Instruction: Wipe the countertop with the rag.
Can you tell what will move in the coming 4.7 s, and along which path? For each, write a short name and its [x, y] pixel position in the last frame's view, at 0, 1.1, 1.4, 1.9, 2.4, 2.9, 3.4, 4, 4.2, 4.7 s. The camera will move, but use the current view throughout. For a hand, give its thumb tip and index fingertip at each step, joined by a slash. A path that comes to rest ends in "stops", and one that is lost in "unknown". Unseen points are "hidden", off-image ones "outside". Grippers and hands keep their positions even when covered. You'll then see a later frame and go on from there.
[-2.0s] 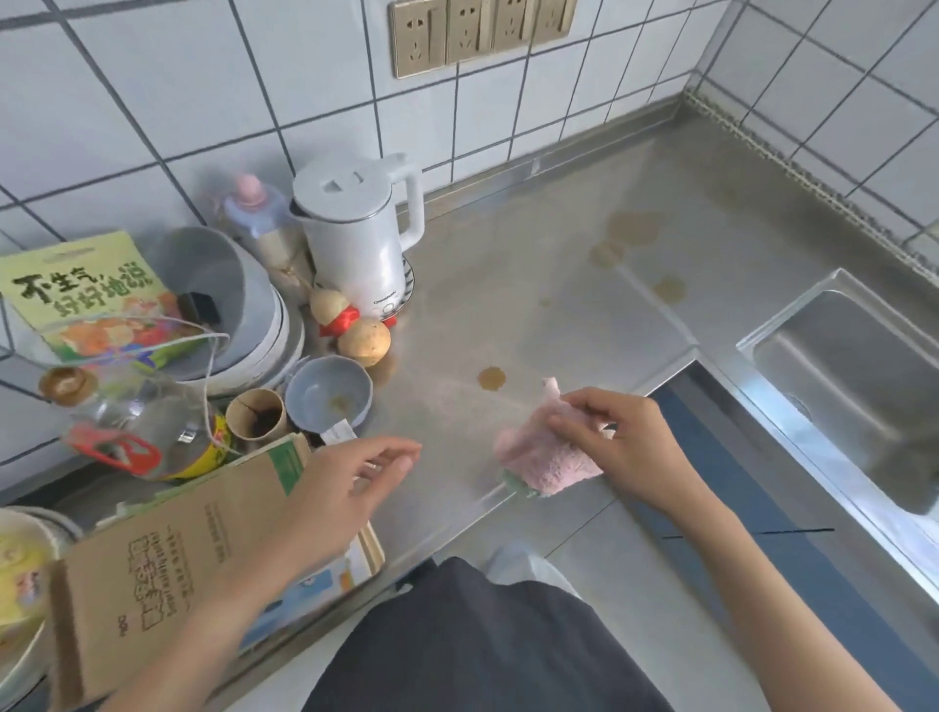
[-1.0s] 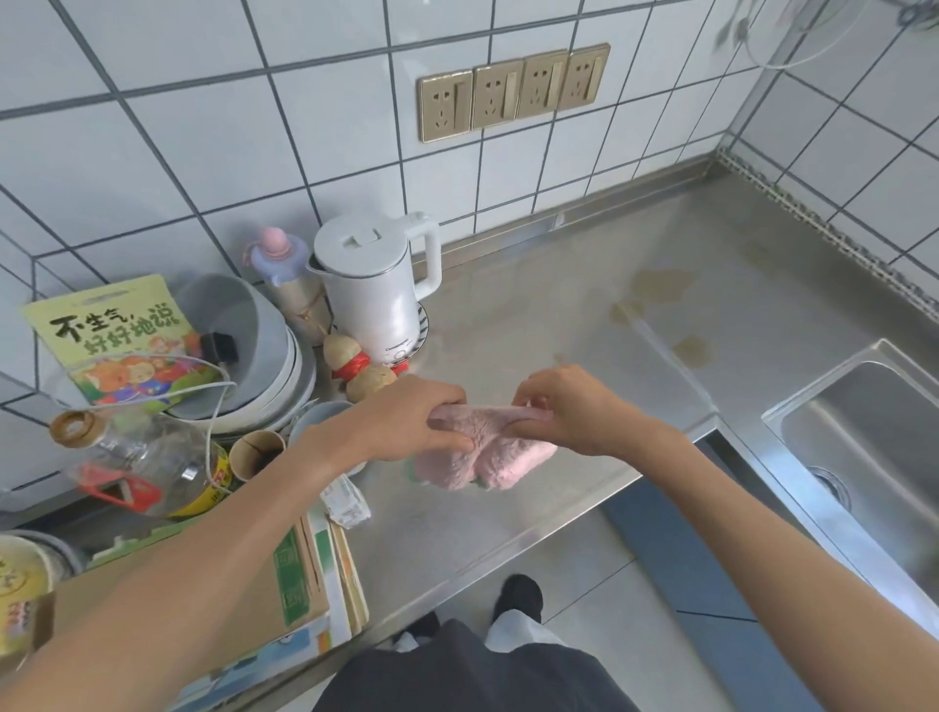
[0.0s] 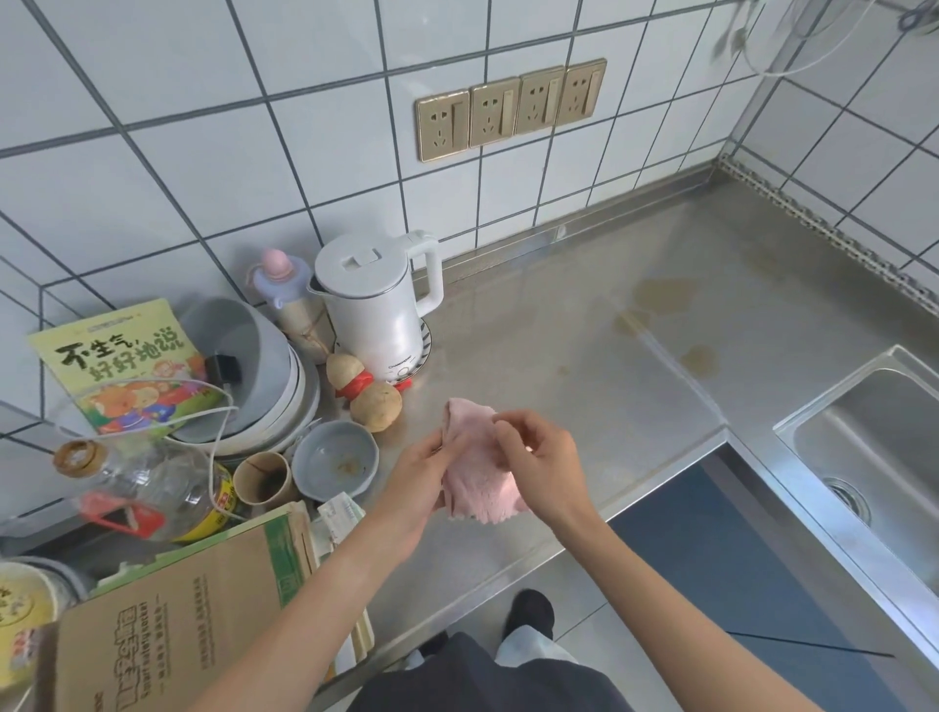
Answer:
pink rag: [478, 462] [556, 522] [581, 488] [566, 507] [524, 482] [522, 423] [555, 411] [568, 444] [509, 386] [616, 429]
left hand: [470, 432]/[484, 430] [449, 536]/[438, 496] [448, 537]/[438, 495] [449, 494]/[440, 459] [444, 472]/[435, 443] [443, 471]/[434, 443] [454, 447]/[446, 419] [448, 443]/[439, 416] [446, 445]/[439, 420] [469, 422]/[459, 403]
right hand: [503, 426]/[490, 426] [512, 562]/[524, 519] [544, 505]/[558, 469] [542, 539]/[542, 496] [498, 510]/[496, 471] [487, 438]/[495, 405] [528, 423]/[528, 393] [557, 469]/[541, 441] [483, 400]/[482, 373] [595, 440]/[592, 413]

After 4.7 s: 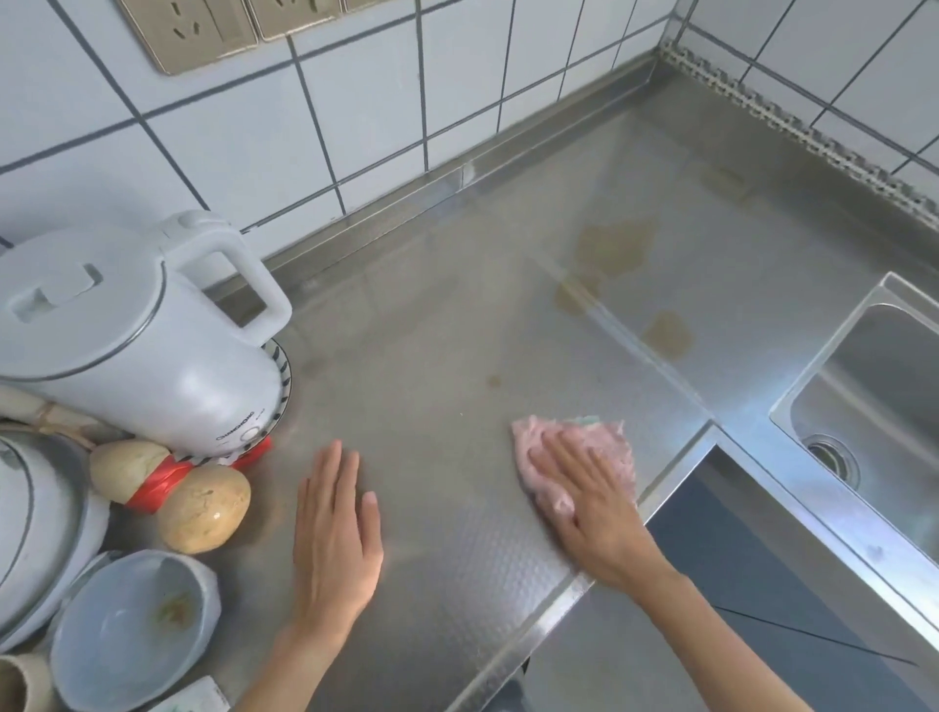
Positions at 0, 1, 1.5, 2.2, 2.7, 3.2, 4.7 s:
pink rag: [574, 464] [483, 356] [562, 358] [579, 417] [519, 464] [589, 409] [715, 376]
left hand: [362, 495]/[348, 461] [382, 437]/[366, 404] [383, 436]/[366, 404] [384, 435]/[368, 403] [433, 424]/[436, 400] [514, 394]/[505, 359] [535, 348]/[491, 327]
right hand: [548, 487]/[539, 442] [448, 380]/[446, 339] [535, 385]/[527, 346] [568, 453]/[542, 415] [490, 507]/[475, 455] [559, 438]/[555, 392] [700, 412]/[680, 372]

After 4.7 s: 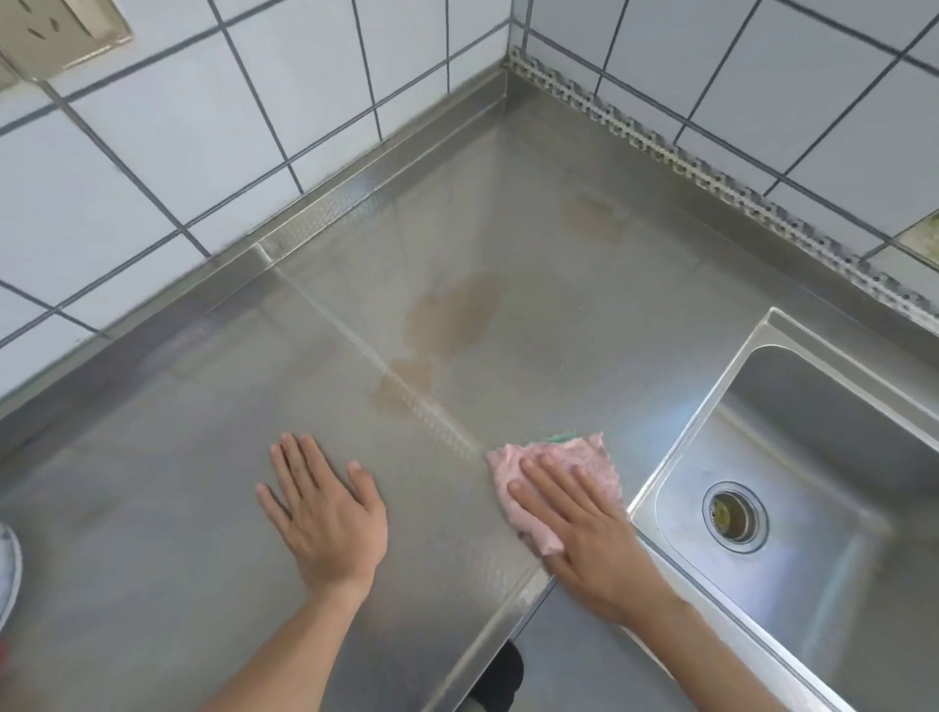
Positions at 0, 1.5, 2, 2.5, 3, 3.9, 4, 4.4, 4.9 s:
pink rag: [555, 484] [524, 416] [421, 446] [366, 402] [431, 357] [431, 383] [460, 408] [518, 273] [522, 303]
left hand: [345, 471]/[295, 447] [294, 431]/[261, 400] [294, 429]/[262, 398] [295, 429]/[263, 400] [303, 389]/[271, 364] [303, 392]/[273, 367] [305, 388]/[282, 362] [374, 344]/[342, 322] [371, 344]/[343, 323]
right hand: [537, 534]/[516, 481] [500, 450]/[492, 404] [398, 485]/[388, 435] [337, 435]/[326, 394] [395, 377]/[392, 337] [403, 414]/[391, 374] [438, 444]/[422, 404] [484, 287]/[484, 254] [498, 331]/[487, 302]

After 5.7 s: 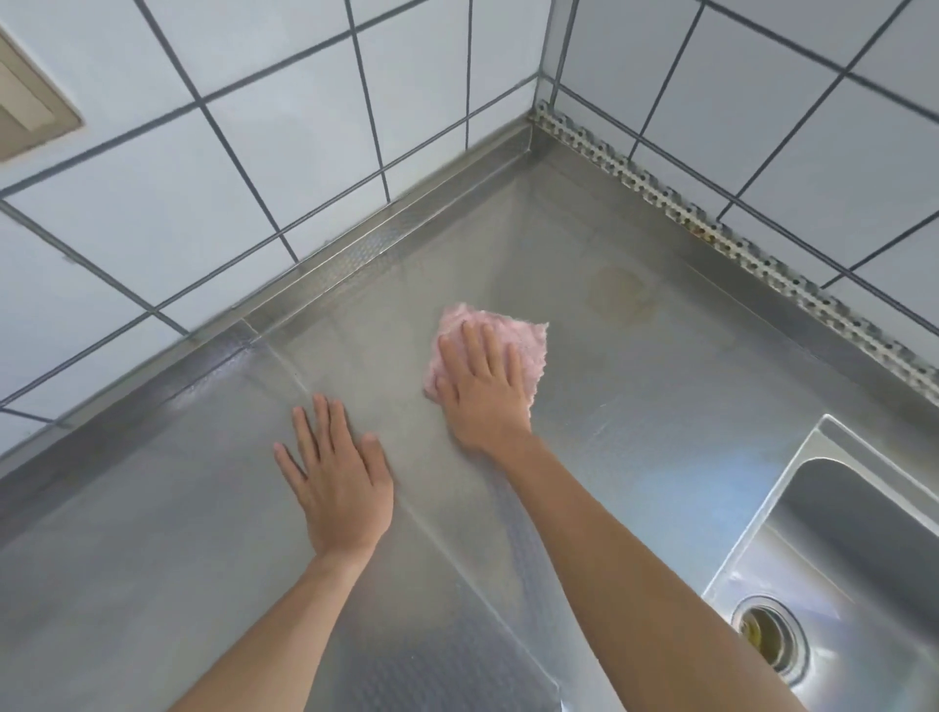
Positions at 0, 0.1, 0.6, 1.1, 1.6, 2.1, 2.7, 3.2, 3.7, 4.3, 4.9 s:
pink rag: [487, 358] [469, 404] [635, 361] [702, 333] [637, 358] [525, 301] [558, 201] [605, 326] [590, 230] [734, 401] [574, 437]
left hand: [363, 440]/[332, 408] [360, 437]/[327, 408] [495, 376]/[469, 343] [497, 378]/[467, 343] [497, 380]/[466, 344] [496, 384]/[466, 345] [497, 380]/[469, 343] [495, 381]/[467, 345] [497, 380]/[466, 342] [500, 382]/[471, 348] [455, 503]/[435, 455]
right hand: [444, 373]/[447, 332] [435, 433]/[428, 385] [589, 370]/[602, 335] [673, 341]/[674, 309] [611, 385]/[600, 347] [500, 322]/[490, 292] [530, 206]/[528, 193] [587, 356]/[569, 321] [560, 237]/[557, 215] [699, 421]/[689, 384] [542, 470]/[530, 426]

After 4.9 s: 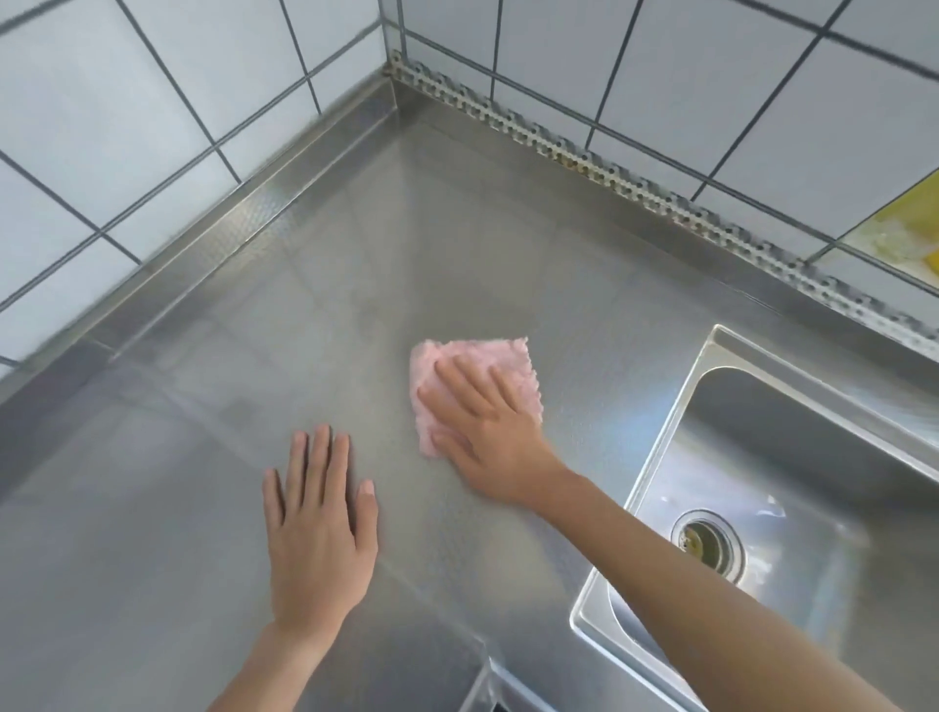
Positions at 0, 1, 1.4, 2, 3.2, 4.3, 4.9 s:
pink rag: [474, 393] [309, 425] [517, 343] [474, 598] outside outside outside
left hand: [359, 486]/[334, 442] [278, 568]/[244, 529] [295, 573]/[250, 529] [294, 578]/[253, 532] [508, 688]/[503, 603] outside outside
right hand: [445, 433]/[430, 392] [286, 482]/[262, 443] [488, 375]/[478, 337] [451, 665]/[426, 617] outside/[564, 675] outside outside

